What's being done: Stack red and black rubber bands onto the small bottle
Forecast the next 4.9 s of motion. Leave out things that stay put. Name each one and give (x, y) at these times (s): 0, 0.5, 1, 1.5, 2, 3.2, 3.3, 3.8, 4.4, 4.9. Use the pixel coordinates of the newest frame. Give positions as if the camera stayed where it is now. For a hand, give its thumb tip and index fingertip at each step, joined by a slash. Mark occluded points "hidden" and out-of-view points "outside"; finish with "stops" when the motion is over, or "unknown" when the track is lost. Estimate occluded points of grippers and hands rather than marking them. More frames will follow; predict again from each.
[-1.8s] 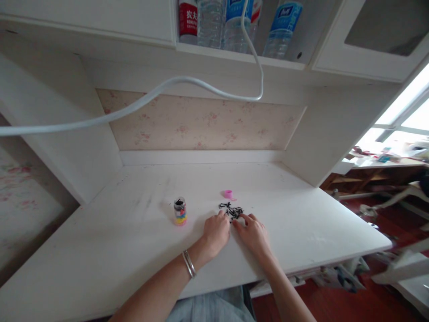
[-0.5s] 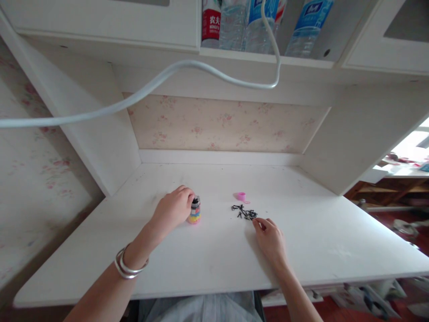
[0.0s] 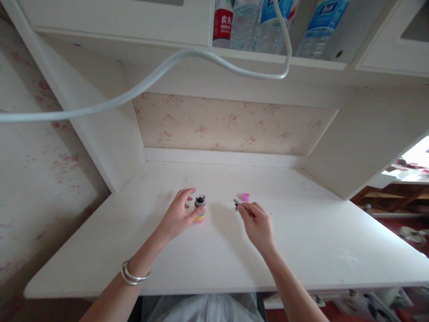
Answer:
bunch of black rubber bands: (237, 204) (197, 199) (195, 201) (195, 204) hidden hidden hidden hidden hidden hidden
bunch of black rubber bands: hidden hidden hidden hidden hidden (239, 209) (239, 209) (239, 209) (242, 209) (232, 215)
left hand: (202, 206)/(196, 190) (202, 211)/(202, 202) (201, 212)/(201, 205) (203, 212)/(203, 203) (202, 212)/(202, 201) (202, 211)/(195, 194) (199, 211)/(193, 196) (238, 229)/(237, 225) (238, 213)/(241, 215) (228, 214)/(229, 216)
right hand: (240, 207)/(237, 208) (202, 198)/(200, 202) (197, 203)/(197, 198) (201, 201)/(195, 201) (204, 213)/(196, 209) (268, 218)/(266, 212) (265, 220)/(263, 212) (255, 214)/(252, 215) (261, 221)/(259, 217) (260, 216)/(257, 217)

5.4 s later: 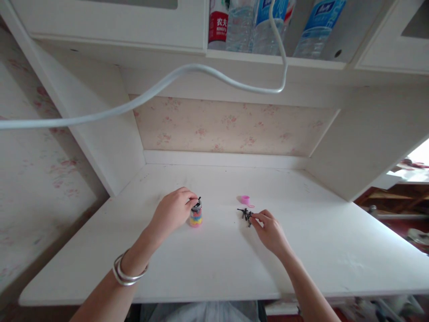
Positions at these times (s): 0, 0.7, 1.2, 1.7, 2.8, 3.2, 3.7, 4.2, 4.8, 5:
bunch of black rubber bands: (249, 216) (205, 198) (190, 205) (192, 208) hidden hidden hidden hidden hidden hidden
bunch of black rubber bands: (245, 214) (245, 214) (245, 214) (245, 214) (247, 214) (245, 212) (211, 198) (192, 206) (193, 207) (197, 208)
left hand: (194, 200)/(196, 203) (193, 197)/(195, 201) (196, 214)/(194, 199) (194, 214)/(194, 204) (197, 214)/(193, 198) (191, 213)/(185, 198) (197, 217)/(187, 196) (196, 215)/(195, 206) (198, 216)/(196, 202) (200, 217)/(199, 203)
right hand: (252, 217)/(249, 218) (209, 200)/(206, 201) (192, 207)/(193, 205) (192, 210)/(189, 200) (251, 219)/(249, 216) (253, 213)/(251, 216) (213, 198)/(211, 202) (192, 206)/(193, 206) (193, 204)/(191, 204) (198, 209)/(197, 212)

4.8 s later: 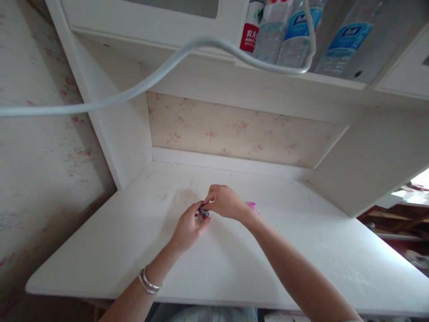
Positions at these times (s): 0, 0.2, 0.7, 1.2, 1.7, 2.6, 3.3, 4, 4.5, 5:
small clear bottle with colorful bands: (203, 215) (206, 215) (209, 216) (215, 219) (223, 207) stops
bunch of black rubber bands: (248, 220) (248, 220) (248, 220) (248, 220) (248, 220) (251, 216) (252, 212) (233, 190) (233, 195) (231, 196)
bunch of black rubber bands: hidden hidden hidden hidden (256, 220) (266, 219) (270, 221) (268, 221) (269, 221) (266, 218)
left hand: (210, 217)/(207, 203) (212, 219)/(211, 205) (217, 221)/(215, 208) (221, 224)/(220, 208) (228, 213)/(225, 198) (253, 227)/(250, 217) (253, 218)/(253, 220) (234, 188)/(233, 188) (230, 192)/(232, 191) (226, 186)/(226, 183)
right hand: (206, 205)/(204, 206) (213, 211)/(210, 214) (213, 212)/(211, 203) (218, 217)/(212, 204) (252, 212)/(248, 211) (268, 222)/(264, 223) (272, 224)/(267, 225) (270, 224)/(266, 225) (270, 224)/(266, 225) (266, 220)/(263, 222)

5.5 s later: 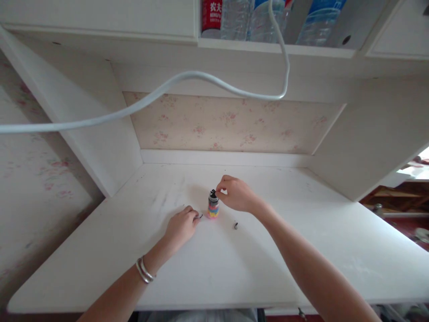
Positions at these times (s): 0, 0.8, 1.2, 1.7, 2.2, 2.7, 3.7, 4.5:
black rubber band: (241, 204) (241, 204) (241, 204) (238, 207) (239, 208) (238, 206) (213, 194) hidden
left hand: (197, 218)/(199, 218) (210, 193)/(212, 196) (215, 191)/(216, 194) (211, 193)/(213, 189) (213, 209)/(206, 193) (202, 228)/(202, 233) (213, 202)/(210, 190) (216, 206)/(216, 193)
right hand: (220, 191)/(217, 194) (230, 191)/(229, 194) (238, 225)/(233, 227) (242, 209)/(238, 211) (241, 205)/(241, 209) (241, 205)/(240, 208) (216, 193)/(215, 191) (235, 192)/(236, 186)

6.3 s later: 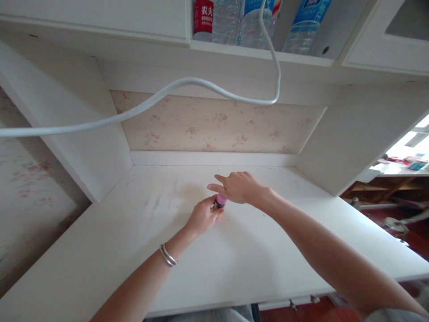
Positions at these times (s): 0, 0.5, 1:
right hand: (214, 189)/(218, 181) (218, 198)/(218, 195) (216, 196)/(226, 199)

